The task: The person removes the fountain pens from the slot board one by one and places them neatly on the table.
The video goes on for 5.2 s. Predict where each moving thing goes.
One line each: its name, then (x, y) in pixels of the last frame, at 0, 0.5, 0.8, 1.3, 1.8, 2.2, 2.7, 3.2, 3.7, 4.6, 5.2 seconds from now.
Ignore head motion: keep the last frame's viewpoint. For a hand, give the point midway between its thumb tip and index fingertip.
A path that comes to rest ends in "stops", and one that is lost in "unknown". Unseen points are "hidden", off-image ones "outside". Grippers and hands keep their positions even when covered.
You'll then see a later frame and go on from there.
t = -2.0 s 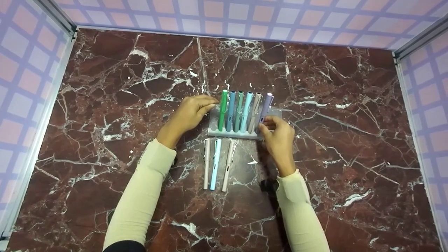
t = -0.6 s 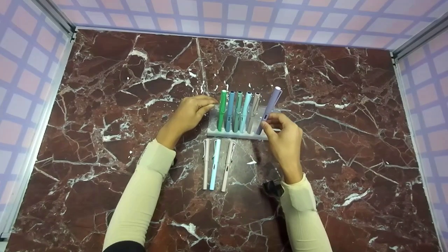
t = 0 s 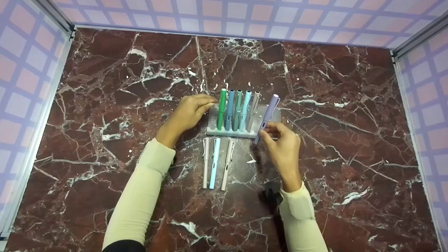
purple fountain pen: (267, 119) (261, 134) (255, 143) (246, 156) (241, 164) (241, 167) (239, 168) stops
right hand: (260, 126) (255, 141) (250, 149) (242, 161) (239, 170) (237, 173) (235, 173) (235, 173) (235, 174) (245, 160) (256, 142)

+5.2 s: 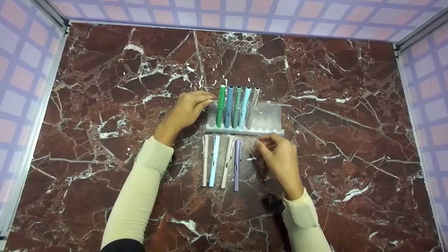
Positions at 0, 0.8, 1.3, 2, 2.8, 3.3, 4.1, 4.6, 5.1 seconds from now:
gray fountain pen: (253, 108) (253, 108) (253, 108) (253, 108) (253, 108) (253, 108) (261, 104) (269, 109) (268, 118)
right hand: (256, 139) (257, 119) (252, 115) (248, 115) (247, 118) (247, 117) (253, 112) (260, 117) (262, 124)

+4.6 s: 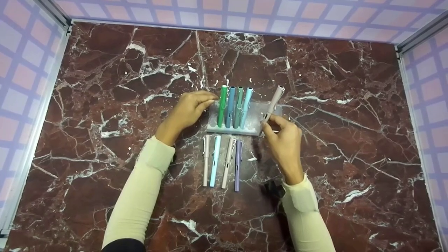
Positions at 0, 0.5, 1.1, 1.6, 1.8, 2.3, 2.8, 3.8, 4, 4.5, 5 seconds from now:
gray fountain pen: (270, 110) (270, 119) (270, 127) (268, 137) (265, 141) (259, 151) (256, 161) (251, 167) stops
right hand: (261, 117) (263, 125) (264, 133) (262, 143) (260, 147) (257, 158) (255, 168) (250, 172) stops

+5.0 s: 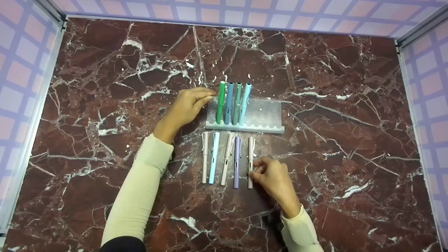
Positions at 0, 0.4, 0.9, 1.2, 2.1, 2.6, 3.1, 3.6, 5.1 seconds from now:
right hand: (249, 168) (250, 167) (255, 162) (259, 150) (253, 120) (249, 114) (243, 110) (240, 110) (239, 111)

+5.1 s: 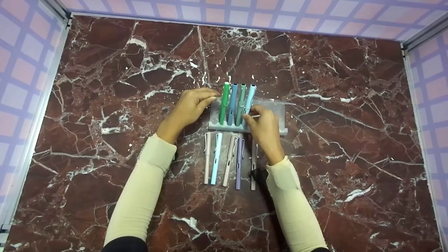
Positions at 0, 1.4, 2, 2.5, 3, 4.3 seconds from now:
light blue fountain pen: (249, 106) (255, 105) (261, 111) (265, 119) (269, 129) (267, 152)
right hand: (242, 112) (248, 110) (254, 115) (258, 122) (262, 132) (263, 154)

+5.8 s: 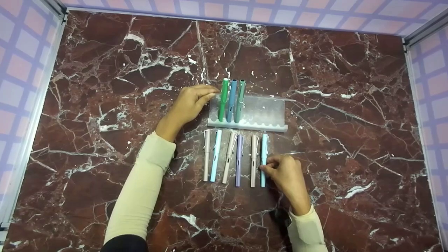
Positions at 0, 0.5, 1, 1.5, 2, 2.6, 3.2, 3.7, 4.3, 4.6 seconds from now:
right hand: (260, 162) (260, 165) (260, 167) (261, 167) (262, 166) (265, 161) (264, 132) (248, 113) (237, 107) (236, 107)

